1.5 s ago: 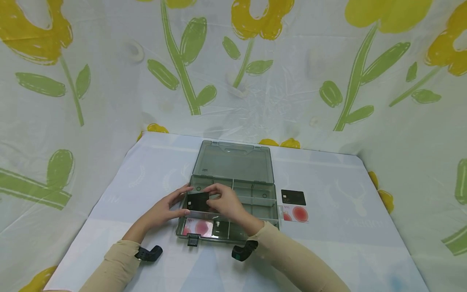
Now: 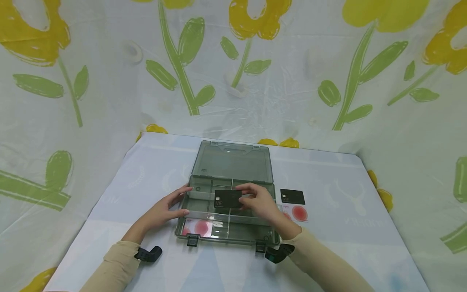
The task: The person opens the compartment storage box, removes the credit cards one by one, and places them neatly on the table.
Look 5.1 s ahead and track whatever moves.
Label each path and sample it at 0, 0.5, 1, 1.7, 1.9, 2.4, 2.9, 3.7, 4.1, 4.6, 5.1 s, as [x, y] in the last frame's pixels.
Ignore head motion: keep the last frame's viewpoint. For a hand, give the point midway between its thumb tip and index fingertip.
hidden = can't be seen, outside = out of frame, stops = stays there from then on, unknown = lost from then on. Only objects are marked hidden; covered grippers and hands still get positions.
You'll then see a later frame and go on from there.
black credit card: [228, 199] [240, 199] [256, 196] [278, 195] [284, 194] [301, 194] [313, 196] [318, 198] stops
right hand: [236, 196] [249, 196] [265, 194] [286, 191] [293, 190] [310, 190] [323, 192] [326, 196] stops

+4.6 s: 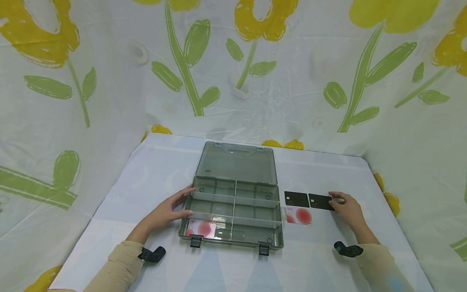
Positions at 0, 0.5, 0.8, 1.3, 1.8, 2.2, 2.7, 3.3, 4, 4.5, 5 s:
right hand: [330, 199] [330, 198] [326, 195] [314, 195] [295, 196] [282, 198] [263, 204] [237, 212] [210, 225] [203, 225] [202, 233]

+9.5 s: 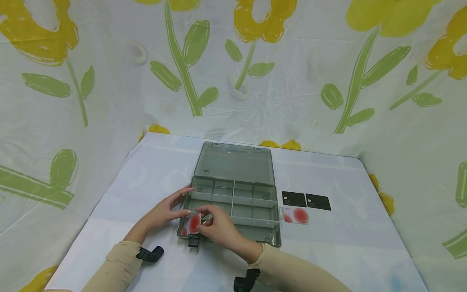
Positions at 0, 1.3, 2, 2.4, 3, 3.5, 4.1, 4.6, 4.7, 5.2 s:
white and red credit card: [191, 225] [194, 225] [204, 224] [214, 221] [231, 219] [244, 217] [262, 216] [280, 214] [284, 214] [303, 214]
right hand: [194, 220] [199, 220] [211, 220] [221, 218] [238, 215] [252, 213] [271, 211] [289, 209] [292, 209] [312, 208]

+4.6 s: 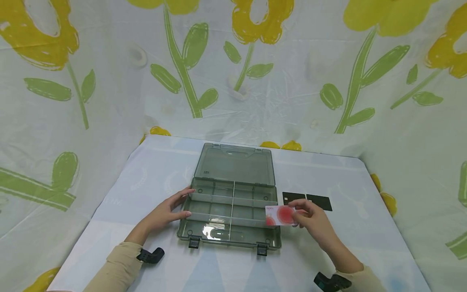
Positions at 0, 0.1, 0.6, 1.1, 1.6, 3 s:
white and red credit card: [280, 215] [284, 215] [303, 214] [323, 215] [326, 220] [322, 219]
right hand: [288, 210] [292, 209] [312, 209] [332, 210] [335, 216] [331, 215]

